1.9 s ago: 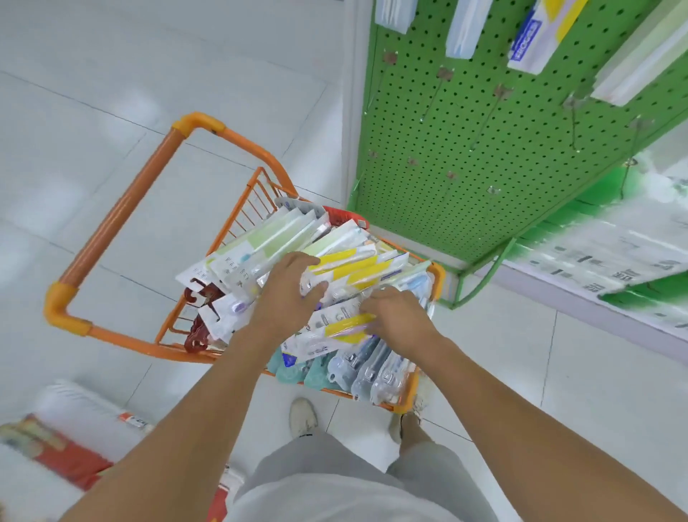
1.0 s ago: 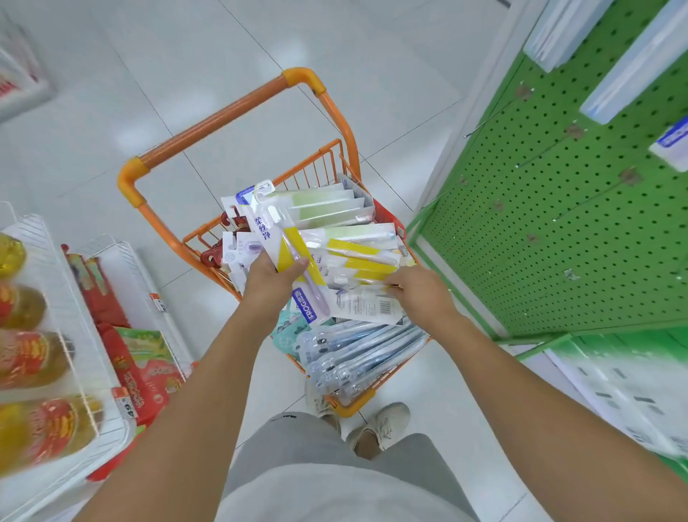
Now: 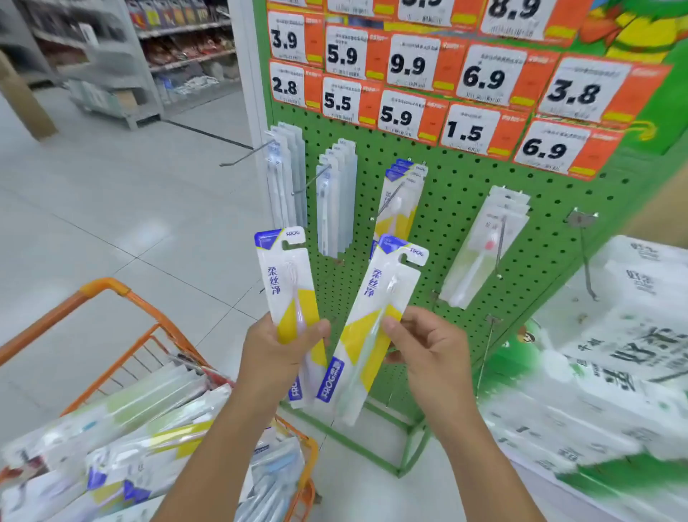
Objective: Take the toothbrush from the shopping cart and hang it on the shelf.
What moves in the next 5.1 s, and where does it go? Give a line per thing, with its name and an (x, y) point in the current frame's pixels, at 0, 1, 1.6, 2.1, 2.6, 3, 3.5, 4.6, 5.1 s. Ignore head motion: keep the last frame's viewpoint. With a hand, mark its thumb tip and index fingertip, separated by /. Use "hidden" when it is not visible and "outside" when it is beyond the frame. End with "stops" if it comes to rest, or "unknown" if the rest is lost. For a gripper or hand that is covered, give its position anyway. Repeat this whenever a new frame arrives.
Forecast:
white and yellow FROG toothbrush pack: (294, 312) (316, 279) (345, 259) (362, 277) (386, 240) (393, 225) stops
white and yellow FROG toothbrush pack: (371, 328) (363, 253) (391, 218) (391, 202) hidden hidden hidden hidden hidden
white and yellow FROG toothbrush pack: (168, 513) (168, 513) (168, 513) (168, 513) (168, 513) (168, 513) (154, 521) (183, 402) (274, 315)
white and yellow FROG toothbrush pack: hidden hidden hidden hidden hidden hidden (169, 467) (267, 341) (349, 295)
left hand: (328, 326)/(322, 326) (321, 268)/(334, 259) (345, 264)/(351, 251) (364, 274)/(369, 264) (352, 257)/(353, 251) (271, 348)/(271, 346) outside (178, 345)/(200, 354) (276, 263)/(284, 286)
right hand: (385, 321)/(379, 319) (369, 253)/(368, 266) (396, 238)/(404, 237) (366, 248)/(363, 262) (385, 220)/(392, 229) (327, 328)/(342, 323) (197, 475)/(208, 428) (272, 338)/(266, 330) (346, 290)/(348, 295)

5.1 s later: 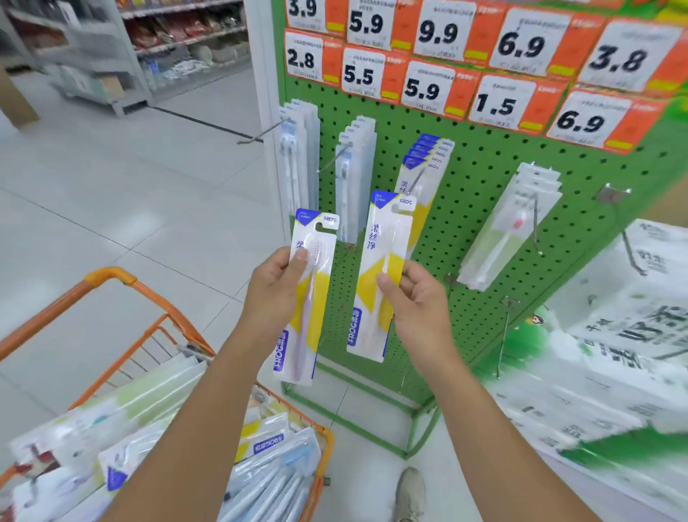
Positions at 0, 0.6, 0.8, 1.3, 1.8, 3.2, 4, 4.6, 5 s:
white and yellow FROG toothbrush pack: (305, 298) (333, 280) (336, 279) (332, 267) (343, 262) (403, 237) hidden hidden hidden
white and yellow FROG toothbrush pack: (381, 277) (388, 253) (388, 244) (410, 221) (410, 221) hidden hidden hidden hidden
white and yellow FROG toothbrush pack: hidden hidden hidden (368, 271) (393, 255) hidden hidden hidden hidden
white and yellow FROG toothbrush pack: hidden hidden hidden hidden hidden hidden (185, 436) (161, 464) (111, 403)
white and yellow FROG toothbrush pack: hidden hidden hidden hidden hidden hidden (203, 458) (201, 453) (191, 390)
left hand: (304, 244)/(310, 269) (325, 236)/(341, 240) (328, 236)/(345, 239) (322, 228)/(337, 236) (335, 219)/(350, 224) (400, 199)/(391, 212) (142, 515)/(121, 516) (167, 478)/(142, 483) (110, 403)/(117, 393)
right hand: (379, 271)/(377, 277) (390, 252)/(383, 242) (387, 244)/(380, 242) (364, 270)/(359, 274) (393, 254)/(387, 255) (419, 210)/(411, 224) (225, 456)/(227, 415) (221, 447)/(218, 447) (198, 393)/(186, 384)

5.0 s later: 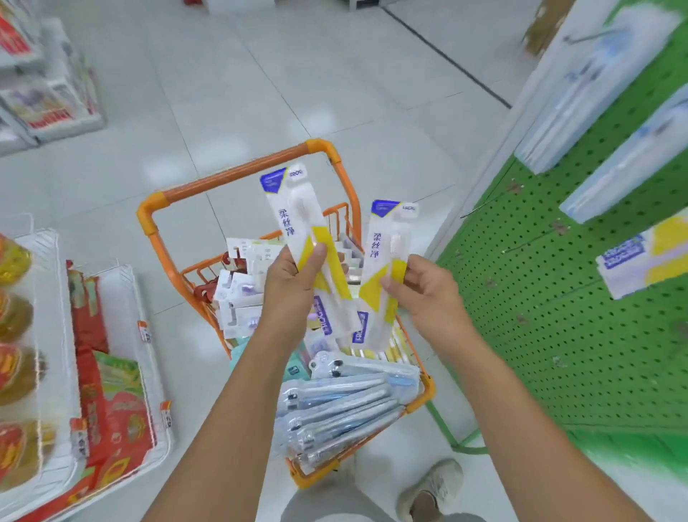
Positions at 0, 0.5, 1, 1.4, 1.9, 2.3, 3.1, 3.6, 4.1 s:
white and yellow FROG toothbrush pack: (311, 250) (507, 246) (546, 257) (586, 261) (669, 256) (675, 250) (680, 248) (656, 250) (656, 250)
white and yellow FROG toothbrush pack: (384, 276) (644, 292) (682, 266) outside outside hidden hidden hidden hidden
blue-bristled toothbrush in green pack: hidden hidden hidden hidden hidden hidden hidden (338, 296) (305, 292)
left hand: (324, 248)/(330, 244) (554, 245)/(565, 242) (613, 247)/(608, 248) (646, 245)/(656, 243) outside outside outside/(675, 218) (349, 360)/(347, 362) (244, 333)/(227, 322)
right hand: (383, 281)/(378, 268) (646, 289)/(630, 284) outside/(677, 263) outside outside outside outside (386, 383)/(389, 366) (314, 320)/(325, 278)

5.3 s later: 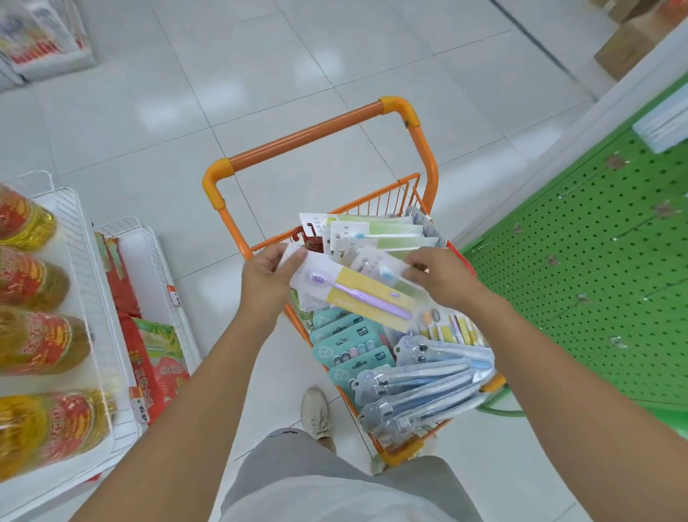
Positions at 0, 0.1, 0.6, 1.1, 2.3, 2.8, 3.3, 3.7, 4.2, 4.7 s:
purple toothbrush in tan pack: (353, 291) (340, 282) (590, 284) outside outside outside outside outside outside outside
blue-bristled toothbrush in green pack: (389, 271) (418, 263) outside outside outside outside stops
left hand: (301, 251)/(305, 254) (302, 218)/(304, 225) (677, 233)/(677, 235) outside outside outside outside outside outside outside
right hand: (406, 273)/(412, 279) (427, 252)/(427, 259) outside outside outside outside outside outside outside outside

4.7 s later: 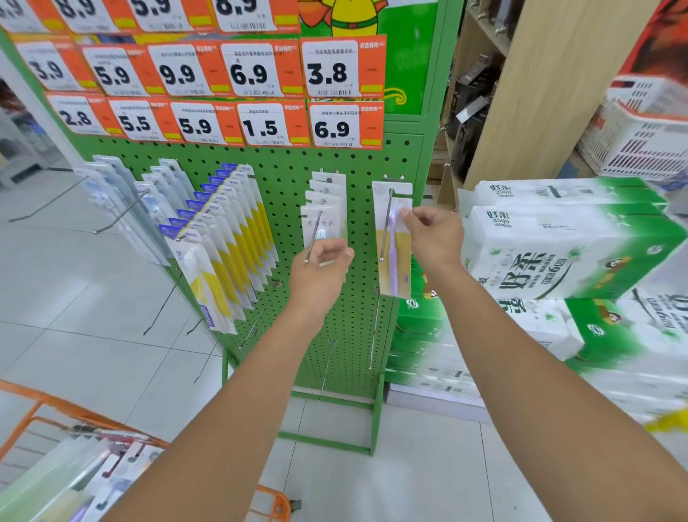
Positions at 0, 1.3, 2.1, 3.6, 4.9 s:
purple toothbrush in tan pack: hidden outside outside (283, 340) (302, 336)
pink-bristled toothbrush in green pack: hidden outside outside (346, 327) (324, 255)
left hand: (347, 249)/(347, 244) outside outside (287, 324)/(287, 309) (311, 337)/(311, 331)
right hand: (404, 210)/(399, 217) outside outside (357, 320)/(350, 316) (349, 279)/(354, 278)

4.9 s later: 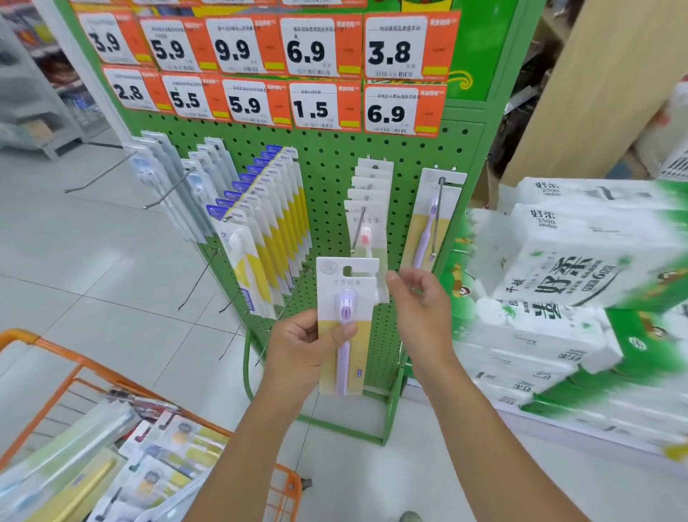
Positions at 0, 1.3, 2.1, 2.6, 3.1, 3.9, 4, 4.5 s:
purple toothbrush in tan pack: (345, 326) (441, 235) hidden hidden hidden hidden hidden (429, 247)
yellow toothbrush in tan pack: hidden hidden outside outside outside outside (1, 473) (275, 421)
blue-bristled toothbrush in green pack: hidden hidden (56, 473) (56, 473) (31, 464) (3, 468) (48, 458) (339, 398)
left hand: (353, 328)/(352, 321) (393, 272)/(396, 262) outside outside outside outside outside (229, 357)/(249, 378)
right hand: (392, 271)/(395, 271) (452, 220)/(451, 217) (119, 498)/(112, 472) (59, 507)/(61, 464) (44, 478)/(54, 458) (17, 439)/(12, 454) (60, 423)/(56, 436) (352, 368)/(348, 365)

